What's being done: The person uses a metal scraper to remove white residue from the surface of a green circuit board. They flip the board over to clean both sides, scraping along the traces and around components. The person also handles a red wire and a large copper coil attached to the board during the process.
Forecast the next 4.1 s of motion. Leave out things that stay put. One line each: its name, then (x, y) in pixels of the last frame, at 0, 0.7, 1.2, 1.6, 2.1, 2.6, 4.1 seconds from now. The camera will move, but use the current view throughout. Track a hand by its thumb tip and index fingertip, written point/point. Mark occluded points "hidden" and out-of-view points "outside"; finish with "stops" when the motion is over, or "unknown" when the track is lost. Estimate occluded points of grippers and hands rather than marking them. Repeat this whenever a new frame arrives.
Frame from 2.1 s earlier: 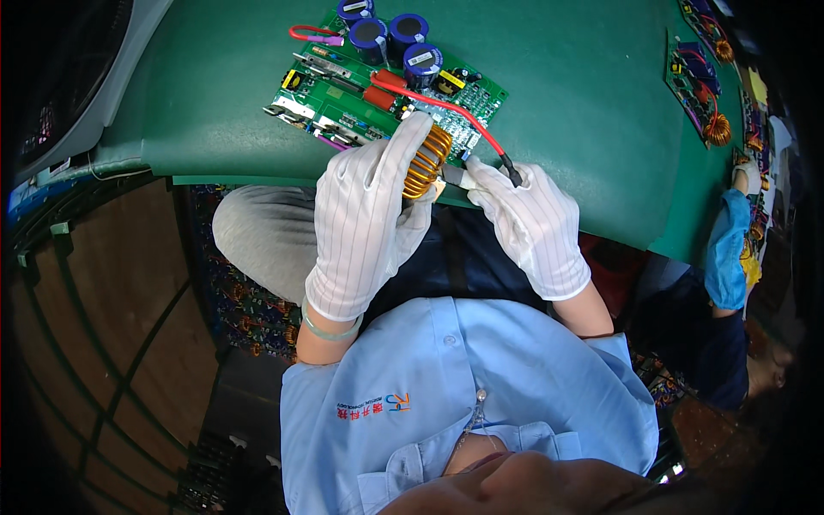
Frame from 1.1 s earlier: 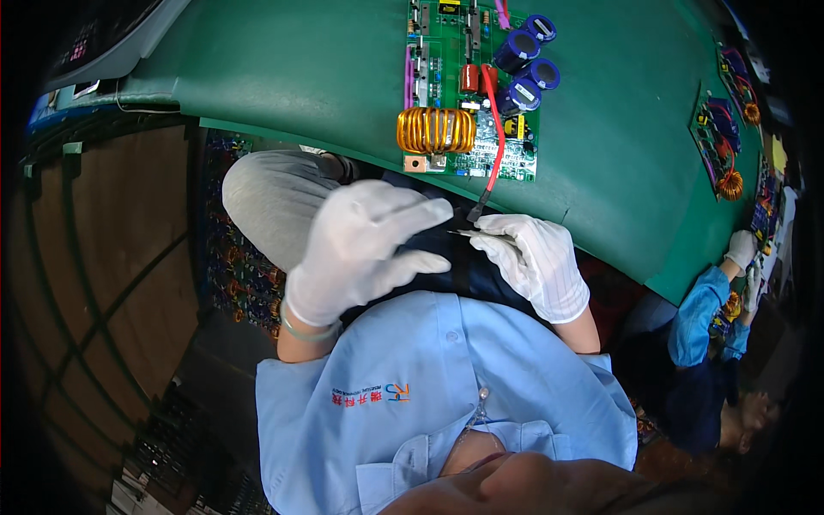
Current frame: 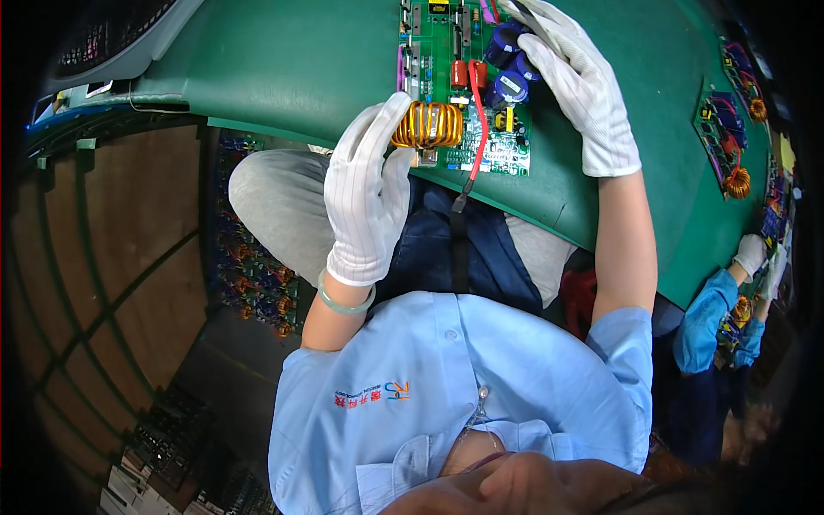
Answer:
green circuit board with copper coil, blue capacitors and red wire: (463, 77) (500, 148) (502, 157) (502, 162) stops
metal scraper blade with taped handle: (530, 21) (602, 200) (601, 222) (602, 234) (605, 229) (605, 228) (605, 223)
left hand: (405, 145)/(398, 101) (391, 121)/(392, 91) (389, 186)/(391, 168) (402, 189)/(397, 178) (411, 199)/(409, 177) (406, 211)/(398, 199) (437, 236)/(433, 212)
right hand: (529, 47)/(526, 6) (568, 209)/(583, 157) (561, 216)/(580, 175) (559, 233)/(580, 186) (559, 239)/(581, 189) (560, 240)/(581, 188) (563, 247)/(585, 195)

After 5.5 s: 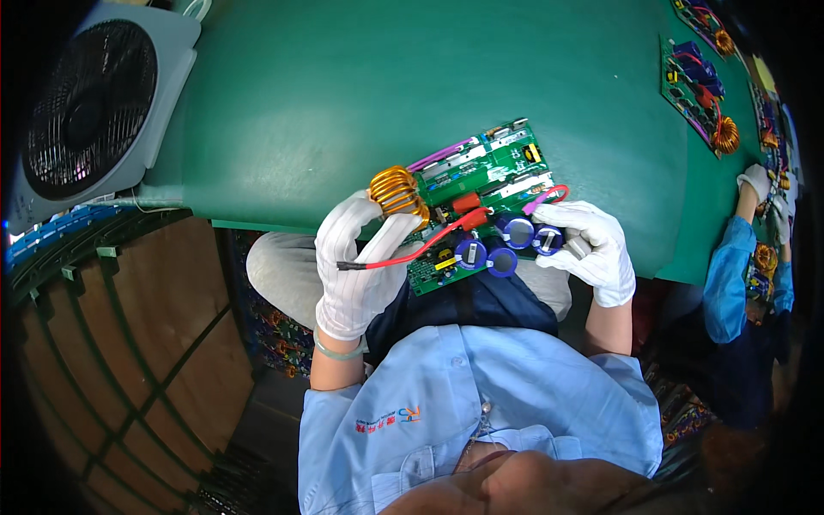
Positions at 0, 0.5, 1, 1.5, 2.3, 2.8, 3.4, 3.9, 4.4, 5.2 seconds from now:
green circuit board with copper coil, blue capacitors and red wire: (466, 206) (472, 203) (439, 142) (413, 113) (415, 115) (418, 116) (423, 115) (428, 122) (418, 120) (419, 119)
metal scraper blade with taped handle: (575, 247) (627, 240) (643, 130) (573, 96) (578, 100) (579, 100) (580, 96) (529, 96) (437, 164) (439, 167)
left hand: (409, 240)/(407, 220) (423, 225)/(433, 189) (383, 156)/(383, 132) (348, 146)/(378, 131) (378, 178)/(376, 149) (345, 154)/(367, 143) (350, 154)/(372, 138) stops
right hand: (539, 263)/(539, 212) (594, 231)/(579, 213) (618, 126)/(586, 108) (540, 113)/(515, 92) (540, 114)/(520, 94) (542, 113)/(523, 96) (544, 108)/(528, 94) (535, 121)/(518, 79) (471, 168)/(441, 138) (471, 173)/(441, 151)

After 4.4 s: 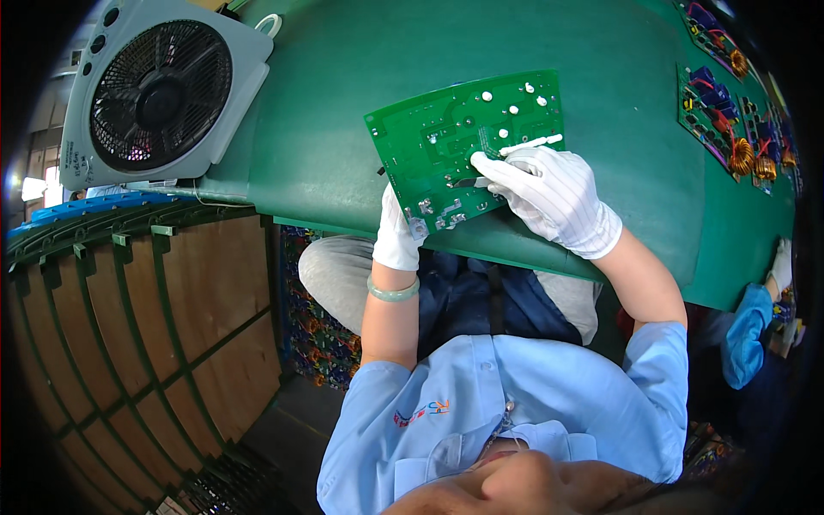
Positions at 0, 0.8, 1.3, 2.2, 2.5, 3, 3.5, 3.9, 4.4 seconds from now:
green circuit board with copper coil, blue capacitors and red wire: (466, 147) (467, 146) (464, 145) (462, 145) (468, 146) (474, 150) (478, 159) (474, 161) (469, 159)
metal scraper blade with taped handle: (479, 182) (481, 185) (483, 180) (534, 159) (574, 142) (604, 86) (586, 99) (593, 107) (590, 109)
right hand: (508, 188)/(483, 159) (508, 192)/(483, 170) (506, 187)/(486, 161) (532, 164)/(525, 153) (544, 146)/(564, 147) (582, 95)/(577, 80) (567, 111)/(560, 106) (572, 121)/(563, 115) (568, 120)/(558, 112)

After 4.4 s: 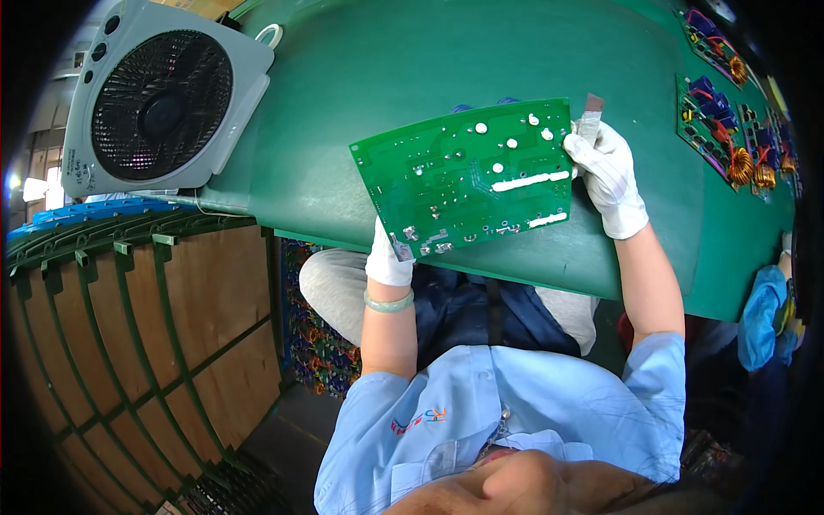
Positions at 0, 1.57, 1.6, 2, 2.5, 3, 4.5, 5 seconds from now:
green circuit board with copper coil, blue capacitors and red wire: (467, 175) (450, 170) stops
metal scraper blade with taped handle: (588, 124) (500, 150) (498, 150) (502, 151) (509, 143) (501, 148) (520, 164) (520, 160)
left hand: (397, 187)/(419, 171) (389, 179)/(415, 155) (389, 181)/(415, 155) (392, 179)/(415, 157) (392, 177)/(413, 153) (385, 178)/(414, 155) stops
right hand: (566, 136)/(556, 127) (523, 166)/(526, 134) (517, 168)/(522, 138) (517, 168)/(522, 142) (528, 159)/(522, 134) (524, 163)/(519, 141) (540, 170)/(530, 157) (543, 162)/(532, 162)

